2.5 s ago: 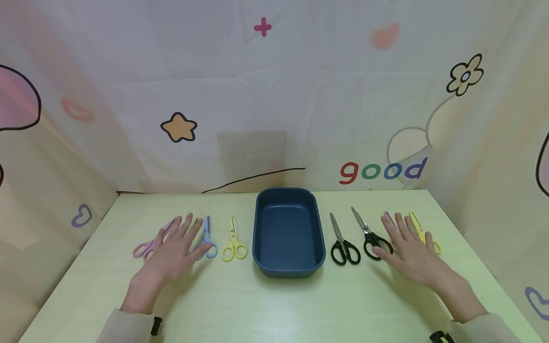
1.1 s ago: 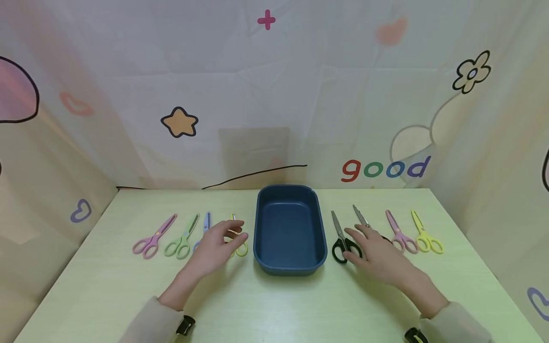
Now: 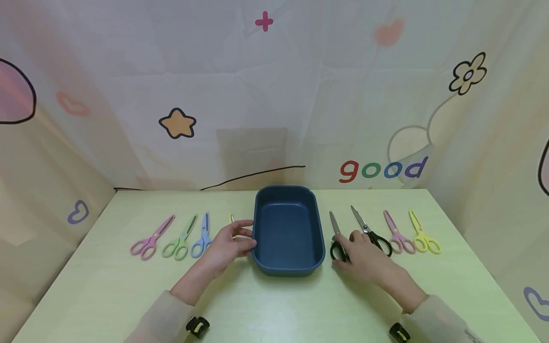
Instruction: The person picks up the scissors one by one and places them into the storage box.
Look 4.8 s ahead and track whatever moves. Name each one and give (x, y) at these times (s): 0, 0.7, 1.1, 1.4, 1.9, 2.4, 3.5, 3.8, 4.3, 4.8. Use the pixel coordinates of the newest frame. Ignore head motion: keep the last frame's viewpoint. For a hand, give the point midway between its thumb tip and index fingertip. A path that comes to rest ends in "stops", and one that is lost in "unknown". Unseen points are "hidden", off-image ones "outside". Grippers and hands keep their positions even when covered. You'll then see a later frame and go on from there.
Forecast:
black-handled scissors: (341, 240) (340, 240) (341, 240) (340, 238) (342, 226) (332, 215) (281, 226) (277, 230) stops
right hand: (332, 245) (331, 247) (331, 248) (331, 246) (334, 234) (322, 225) (272, 235) (269, 238) stops

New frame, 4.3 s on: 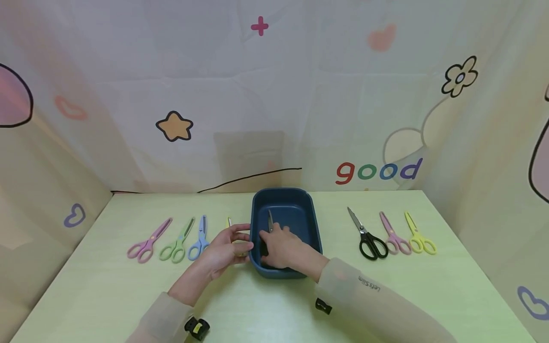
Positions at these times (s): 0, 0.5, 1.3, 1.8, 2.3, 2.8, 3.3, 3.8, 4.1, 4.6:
right hand: (263, 243) (264, 239) (275, 228) (294, 216) (321, 216) (342, 226) (352, 231) (346, 232) (343, 232) (346, 237)

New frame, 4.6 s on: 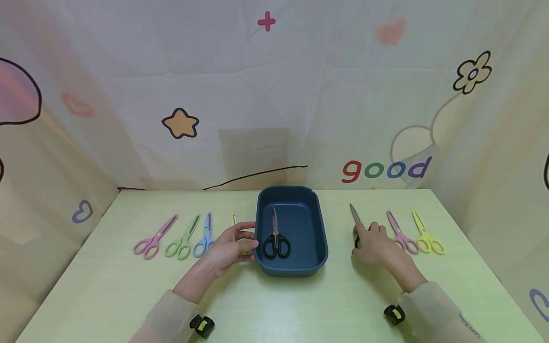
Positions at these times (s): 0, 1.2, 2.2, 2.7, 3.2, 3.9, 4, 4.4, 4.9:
black-handled scissors: (363, 231) (359, 224) (333, 212) (313, 215) (299, 220) (298, 229) (298, 229) (298, 234) (301, 235)
right hand: (352, 236) (345, 230) (321, 224) (304, 227) (290, 233) (291, 239) (291, 239) stops

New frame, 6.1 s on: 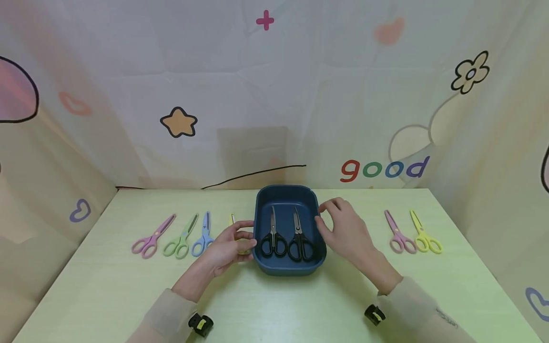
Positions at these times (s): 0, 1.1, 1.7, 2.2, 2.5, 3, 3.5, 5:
pink scissors: (397, 233) (397, 233) (394, 231) (386, 230) (387, 230) (387, 232) (385, 232) (352, 213)
right hand: (319, 213) (368, 224) (372, 231) (364, 228) (371, 232) (372, 236) (368, 231) (338, 224)

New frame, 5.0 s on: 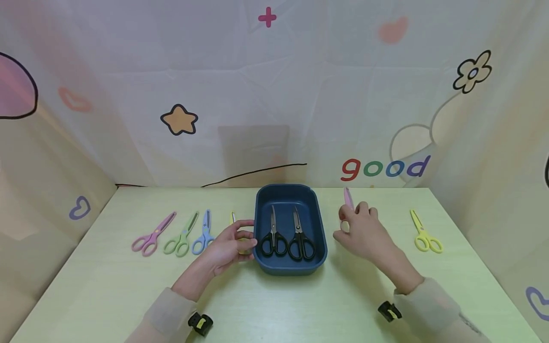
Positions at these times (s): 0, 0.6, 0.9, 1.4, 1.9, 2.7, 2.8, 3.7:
pink scissors: (353, 212) (327, 214) (313, 215) (303, 223) (300, 228) (300, 234) stops
right hand: (339, 223) (317, 225) (306, 228) (295, 234) (292, 238) (292, 244) (292, 244) (338, 212)

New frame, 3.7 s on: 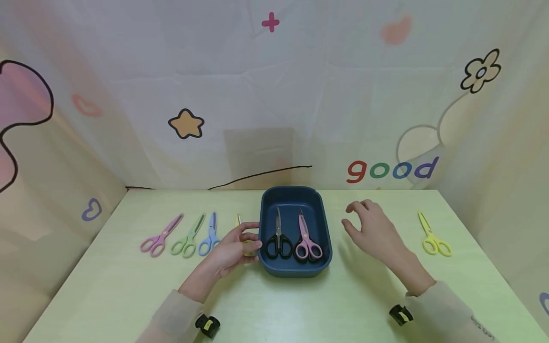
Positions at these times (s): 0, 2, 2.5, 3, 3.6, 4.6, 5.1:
yellow scissors: (431, 235) hidden hidden hidden (417, 235) (385, 221) (370, 214)

